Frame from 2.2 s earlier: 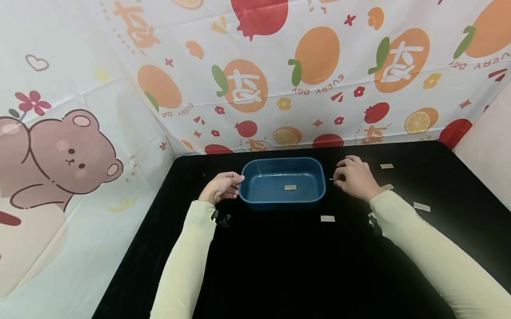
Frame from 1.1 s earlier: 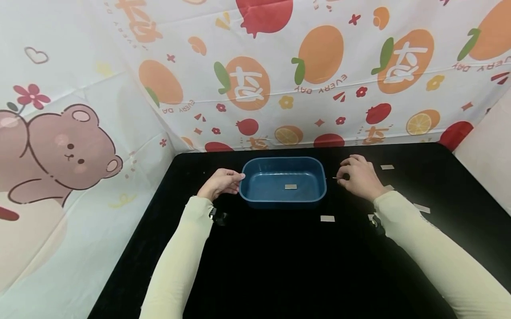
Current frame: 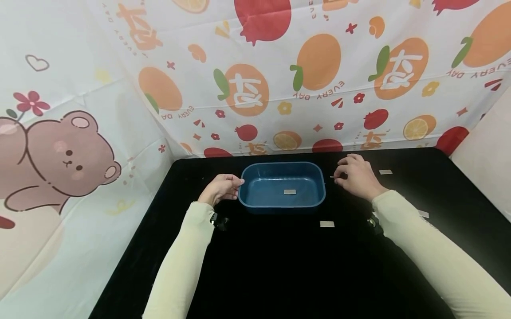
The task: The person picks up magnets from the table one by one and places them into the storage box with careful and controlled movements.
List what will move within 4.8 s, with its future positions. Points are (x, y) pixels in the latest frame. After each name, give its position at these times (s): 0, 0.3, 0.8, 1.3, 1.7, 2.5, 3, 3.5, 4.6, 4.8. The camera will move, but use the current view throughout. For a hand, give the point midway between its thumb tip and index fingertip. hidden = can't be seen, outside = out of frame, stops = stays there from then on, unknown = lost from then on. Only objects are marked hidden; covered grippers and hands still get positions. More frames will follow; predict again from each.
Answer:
small silver rectangular magnet: (332, 177) (333, 168) (324, 162) (315, 162) (307, 161) (294, 166) (287, 170) (286, 173) (278, 176) (278, 177)
right hand: (324, 179) (324, 171) (315, 165) (306, 164) (298, 164) (285, 169) (277, 172) (276, 175) (268, 178) (268, 179)

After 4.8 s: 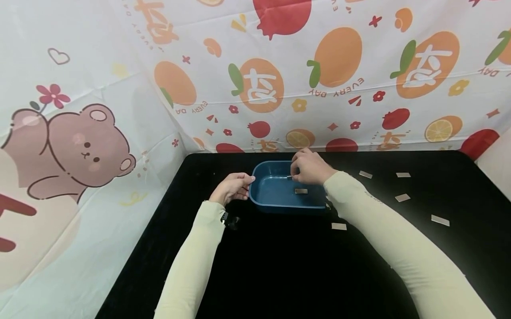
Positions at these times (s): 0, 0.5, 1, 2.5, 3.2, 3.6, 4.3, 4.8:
small silver rectangular magnet: (290, 176) (290, 181) (292, 186) (301, 200) stops
right hand: (280, 178) (281, 183) (282, 186) (289, 177) (307, 168) (314, 167) (324, 171) (336, 178)

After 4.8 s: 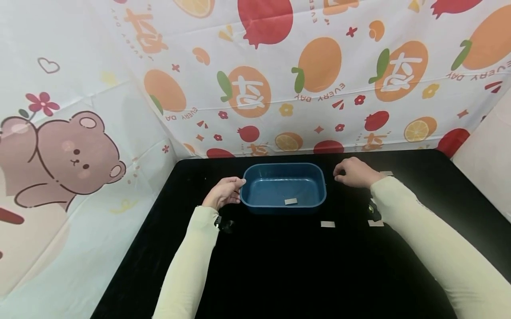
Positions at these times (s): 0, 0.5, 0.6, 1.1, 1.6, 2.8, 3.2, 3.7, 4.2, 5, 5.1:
right hand: (322, 177) (326, 185) (327, 185) (330, 191) (330, 202) (322, 218) (320, 224) (320, 225) (317, 226) (320, 221) (321, 220)

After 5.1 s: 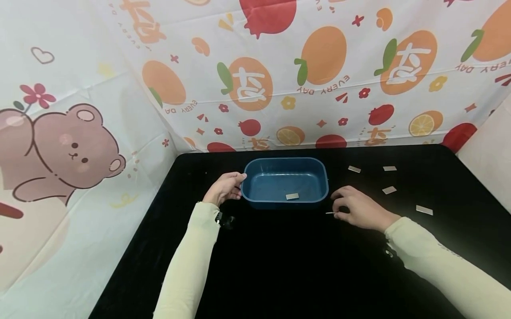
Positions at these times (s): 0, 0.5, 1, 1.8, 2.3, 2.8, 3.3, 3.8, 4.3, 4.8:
small silver rectangular magnet: (330, 213) (334, 206) (337, 202) (346, 194) (341, 186) (338, 180) (331, 175) (319, 170) (304, 168) (300, 168)
right hand: (323, 217) (326, 210) (330, 205) (339, 197) (334, 188) (330, 182) (323, 177) (312, 171) (295, 170) (291, 170)

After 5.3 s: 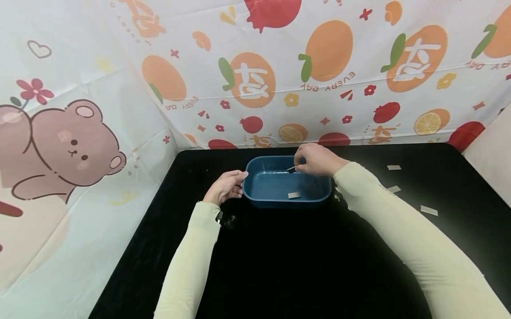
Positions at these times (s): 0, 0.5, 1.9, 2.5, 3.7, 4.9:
small silver rectangular magnet: (291, 168) (291, 181) (294, 186) stops
right hand: (283, 169) (282, 179) (283, 180) (284, 176) (331, 147) (373, 156)

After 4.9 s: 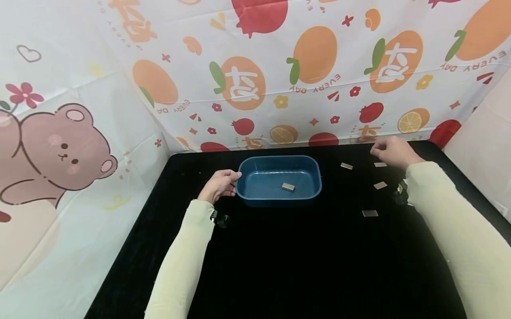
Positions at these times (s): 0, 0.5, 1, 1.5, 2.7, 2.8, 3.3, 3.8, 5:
right hand: (360, 153) (350, 162) (346, 167) (343, 167) (340, 167) stops

